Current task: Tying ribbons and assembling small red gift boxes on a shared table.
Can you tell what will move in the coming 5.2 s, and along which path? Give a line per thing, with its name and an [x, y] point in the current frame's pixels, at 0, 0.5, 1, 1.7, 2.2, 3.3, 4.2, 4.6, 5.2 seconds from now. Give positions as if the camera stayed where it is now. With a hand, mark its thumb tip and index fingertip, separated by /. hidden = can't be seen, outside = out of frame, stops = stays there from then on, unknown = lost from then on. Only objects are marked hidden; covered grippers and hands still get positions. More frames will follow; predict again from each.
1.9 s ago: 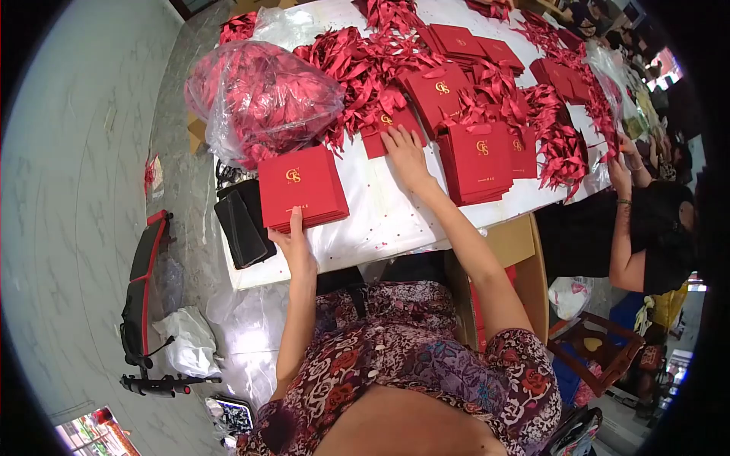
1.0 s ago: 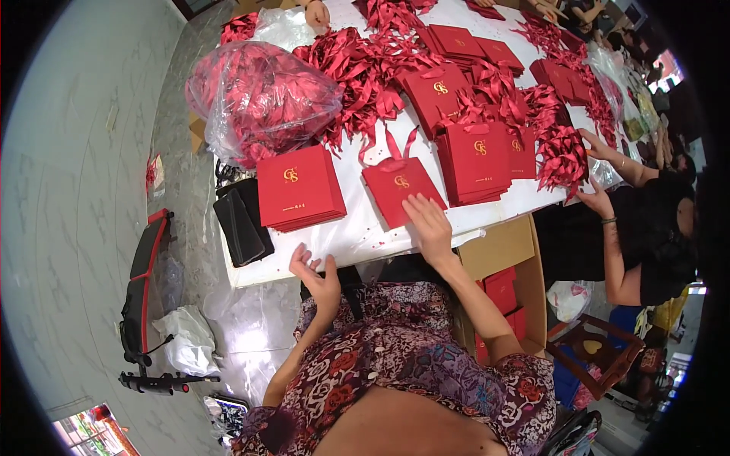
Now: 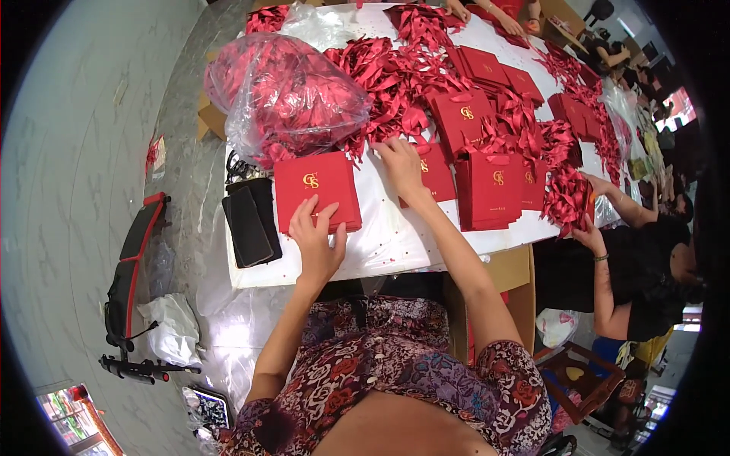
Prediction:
red paper gift bag with gold logo: [315, 189] [315, 189] [317, 193] [319, 201] [397, 250] [397, 262] [389, 263] [392, 266] [394, 257]
red satin ribbon: hidden [389, 151] [433, 203] [401, 257] [440, 249] [419, 239] [418, 260] [412, 256] [419, 246]
left hand: [341, 226]/[333, 204] [347, 226]/[336, 200] [318, 195]/[303, 171] [316, 238]/[324, 208] [392, 279]/[410, 260] [404, 238]/[402, 224] [410, 253]/[413, 247] [411, 250]/[410, 243] [406, 234]/[401, 226]
right hand: [383, 155]/[378, 146] [384, 150]/[384, 147] [501, 200]/[500, 192] [397, 194]/[397, 190] [446, 208]/[442, 205] [415, 235]/[418, 232] [421, 242]/[417, 241] [410, 239]/[408, 242] [426, 267]/[433, 269]

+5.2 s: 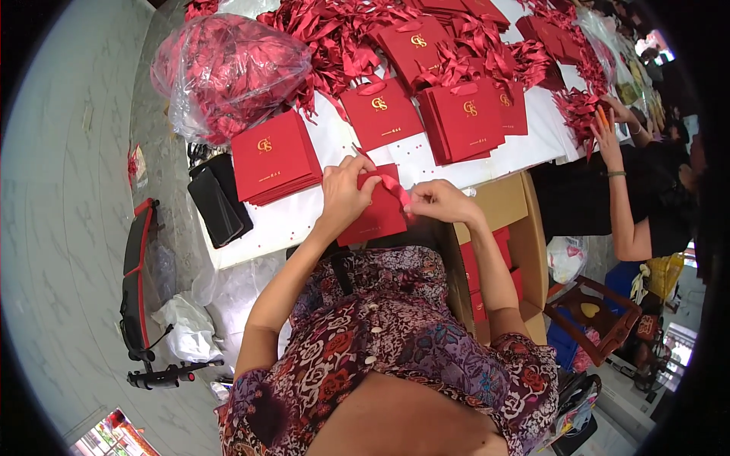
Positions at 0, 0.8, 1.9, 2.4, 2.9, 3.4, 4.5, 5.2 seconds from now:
red paper gift bag with gold logo: [371, 205] [375, 194] [392, 196] [396, 196] [389, 209] [375, 214] [383, 216] [379, 195]
red satin ribbon: [395, 189] [376, 184] [386, 175] [371, 175] [388, 199] [388, 204] [387, 203] [394, 183]
left hand: [378, 178]/[370, 171] [362, 202]/[372, 209] [375, 190]/[363, 165] [362, 176]/[360, 172] [376, 188]/[372, 180] [366, 185]/[364, 181] [368, 164]/[361, 163] [350, 199]/[337, 172]
right hand: [407, 210]/[415, 211] [405, 163]/[416, 153] [381, 177]/[388, 173] [372, 181]/[376, 178] [385, 171]/[385, 172] [366, 175]/[366, 180] [379, 160]/[383, 160] [403, 132]/[397, 133]

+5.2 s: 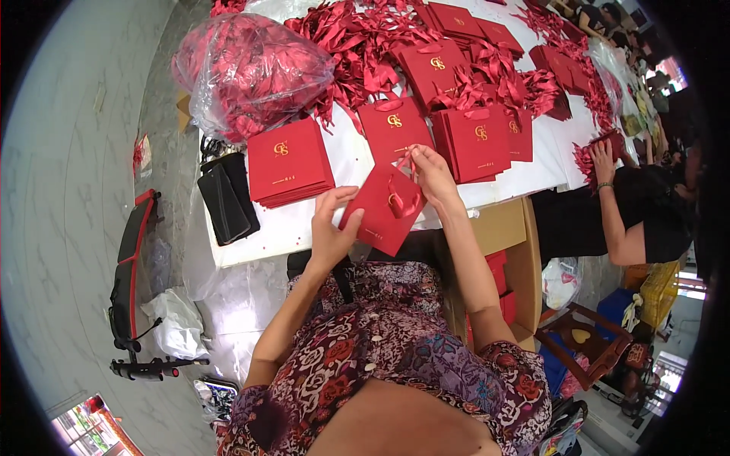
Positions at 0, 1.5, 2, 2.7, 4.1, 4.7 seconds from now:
red paper gift bag with gold logo: [384, 209] [376, 210] [374, 210] [380, 216] [371, 219] [375, 210]
red satin ribbon: [400, 198] [359, 151] stops
red satin ribbon: hidden [381, 159] [419, 176] [406, 205] [404, 208] [399, 195]
left hand: [357, 210]/[347, 183] [383, 197]/[378, 166] [393, 186]/[397, 179] [382, 194]/[382, 175] [397, 210]/[396, 201] [388, 185]/[380, 178]
right hand: [413, 149]/[407, 150] [388, 159]/[394, 156] [436, 168]/[433, 164] [397, 190]/[404, 186] [394, 197]/[402, 206] [409, 225]/[409, 221]

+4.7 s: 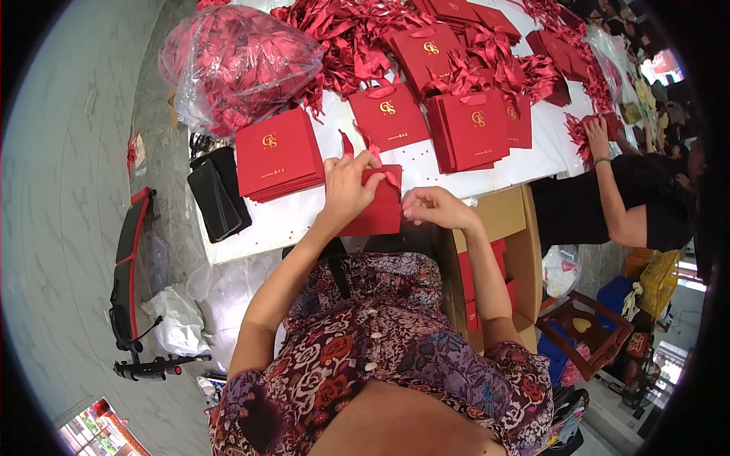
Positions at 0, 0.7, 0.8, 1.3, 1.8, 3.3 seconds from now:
red paper gift bag with gold logo: [370, 201] [376, 190] [376, 190] [376, 190] [376, 190] [399, 194]
red satin ribbon: [395, 185] [402, 170] [391, 161] [366, 191] [384, 175] [407, 163]
left hand: [383, 175]/[374, 167] [392, 162]/[388, 153] [398, 172]/[398, 162] [361, 173]/[374, 173] [368, 180]/[378, 185] [367, 176]/[366, 171]
right hand: [406, 216]/[405, 211] [397, 158]/[397, 169] [390, 155]/[388, 164] [391, 203]/[390, 189] [403, 196]/[402, 191] [375, 179]/[381, 177]

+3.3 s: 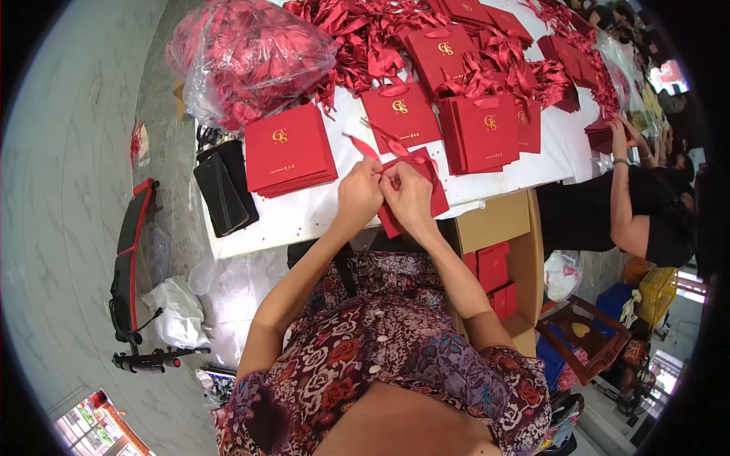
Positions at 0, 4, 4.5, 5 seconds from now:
red paper gift bag with gold logo: [286, 146] [286, 146] [290, 150] [371, 178]
right hand: [385, 178]/[391, 176] [367, 147]/[365, 132] [337, 178]/[332, 159] [412, 208]/[409, 192]

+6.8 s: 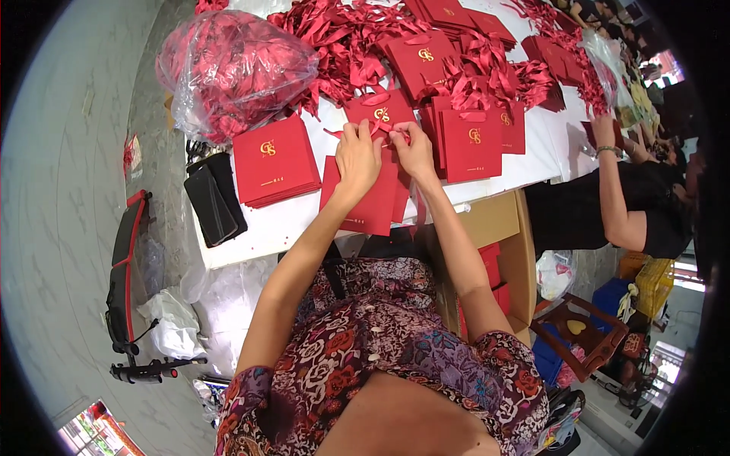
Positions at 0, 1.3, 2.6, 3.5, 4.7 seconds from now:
red paper gift bag with gold logo: [390, 180] [384, 174] [390, 170] [379, 126] [379, 126]
red paper gift bag with gold logo: [359, 197] [359, 197] [359, 197] [359, 197] [382, 207]
red satin ribbon: [383, 129] [382, 128] [395, 137] [375, 99] [375, 99]
red satin ribbon: [420, 207] [420, 207] [420, 207] [420, 207] [406, 184]
left hand: [377, 139]/[369, 124] [375, 140]/[376, 131] [382, 160]/[353, 135] [356, 157]/[356, 134] [381, 193]/[376, 172]
right hand: [392, 131]/[396, 129] [385, 129]/[386, 125] [416, 89]/[420, 87] [399, 140]/[415, 127] [399, 186]/[406, 175]

